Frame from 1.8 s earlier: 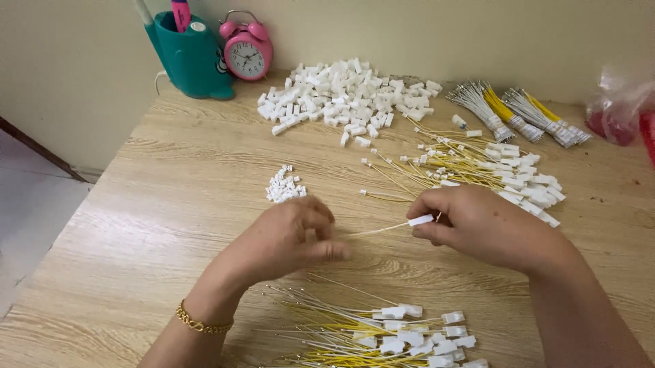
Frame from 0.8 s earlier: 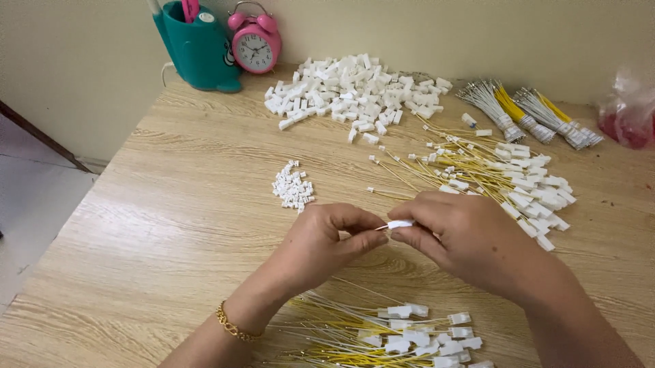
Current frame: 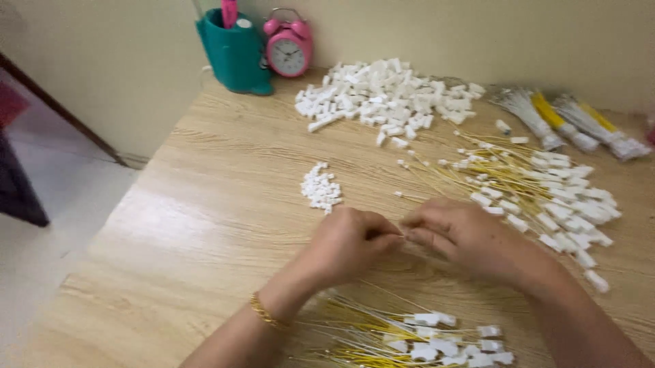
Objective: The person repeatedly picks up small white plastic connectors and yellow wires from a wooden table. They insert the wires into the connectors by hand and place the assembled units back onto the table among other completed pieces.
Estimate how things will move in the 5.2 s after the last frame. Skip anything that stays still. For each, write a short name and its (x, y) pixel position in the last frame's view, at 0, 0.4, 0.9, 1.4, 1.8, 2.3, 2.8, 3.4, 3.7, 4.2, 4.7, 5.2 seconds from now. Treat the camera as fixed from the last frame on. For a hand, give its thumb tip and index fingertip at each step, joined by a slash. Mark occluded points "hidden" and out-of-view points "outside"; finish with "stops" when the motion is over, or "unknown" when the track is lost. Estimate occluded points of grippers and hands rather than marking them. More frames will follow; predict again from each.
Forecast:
yellow and white wire pair with white plug: (403, 235) (399, 226) (399, 224) (397, 225) (408, 214) (411, 220) (410, 222) (410, 223) stops
left hand: (399, 240)/(401, 241) (398, 232)/(397, 234) (321, 166)/(314, 158) (340, 187)/(337, 186) (380, 199)/(384, 186) (386, 212)/(389, 196) (387, 213)/(392, 205) (386, 214)/(391, 207) (387, 216)/(390, 207) (391, 218)/(390, 200) (386, 217)/(387, 202) (393, 219)/(390, 207)
right hand: (409, 239)/(399, 234) (404, 228)/(400, 234) (405, 222)/(400, 225) (403, 226)/(399, 224) (412, 211)/(403, 210) (416, 212)/(411, 221) (417, 215)/(410, 225) (415, 215)/(414, 230) (417, 213)/(415, 228) (418, 217)/(418, 231) (417, 214)/(415, 230) (411, 216)/(414, 229)

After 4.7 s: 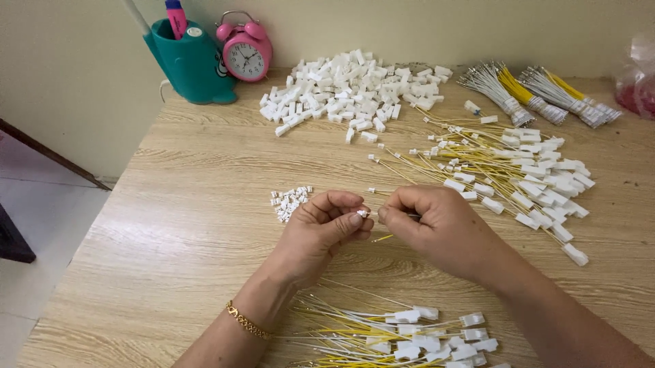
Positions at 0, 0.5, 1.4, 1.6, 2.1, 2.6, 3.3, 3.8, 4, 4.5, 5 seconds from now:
yellow and white wire pair with white plug: (384, 224) (381, 226) (381, 218) (377, 211) (374, 208) (374, 211) (377, 213) (376, 216) (376, 217) (375, 219) (371, 218)
right hand: (385, 213)/(386, 228) (378, 215)/(384, 228) (387, 199)/(380, 227) (382, 210)/(378, 222) (383, 209)/(384, 219) (380, 210)/(390, 220) (384, 213)/(393, 224) (381, 214)/(390, 224) (380, 216)/(392, 221) (376, 218)/(390, 223) (371, 212)/(384, 222)

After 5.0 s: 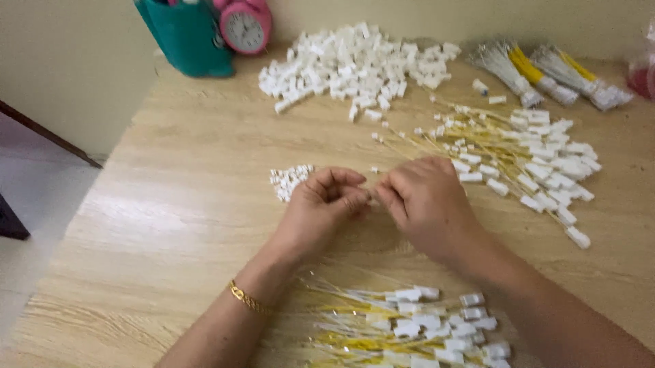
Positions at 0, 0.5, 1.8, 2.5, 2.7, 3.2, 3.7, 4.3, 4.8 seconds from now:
yellow and white wire pair with white plug: (375, 194) (417, 196) (395, 195) hidden hidden hidden hidden hidden hidden
yellow and white wire pair with white plug: hidden hidden (389, 222) (406, 163) (407, 162) (383, 180) (383, 186) (381, 193) (382, 193)
left hand: (369, 198)/(363, 180) (370, 196)/(365, 183) (377, 226)/(381, 234) (315, 188)/(316, 173) (325, 191)/(324, 179) (342, 178)/(343, 173) (361, 186)/(368, 178) (368, 190)/(370, 184) (352, 179)/(362, 175)
right hand: (374, 188)/(387, 199) (413, 303)/(405, 285) (394, 232)/(396, 239) (404, 185)/(407, 180) (415, 173)/(410, 168) (395, 190)/(389, 196) (392, 190)/(387, 198) (385, 194)/(380, 197) (388, 196)/(386, 199)

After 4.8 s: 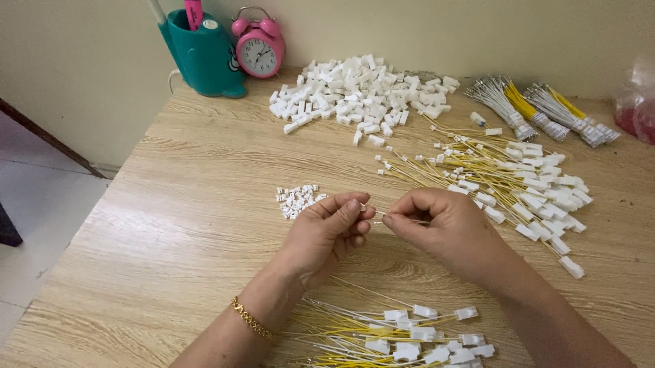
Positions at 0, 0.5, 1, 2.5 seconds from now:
left hand: (357, 202)/(366, 198) (361, 207)/(368, 204) (366, 213)/(370, 207) (356, 205)/(352, 192)

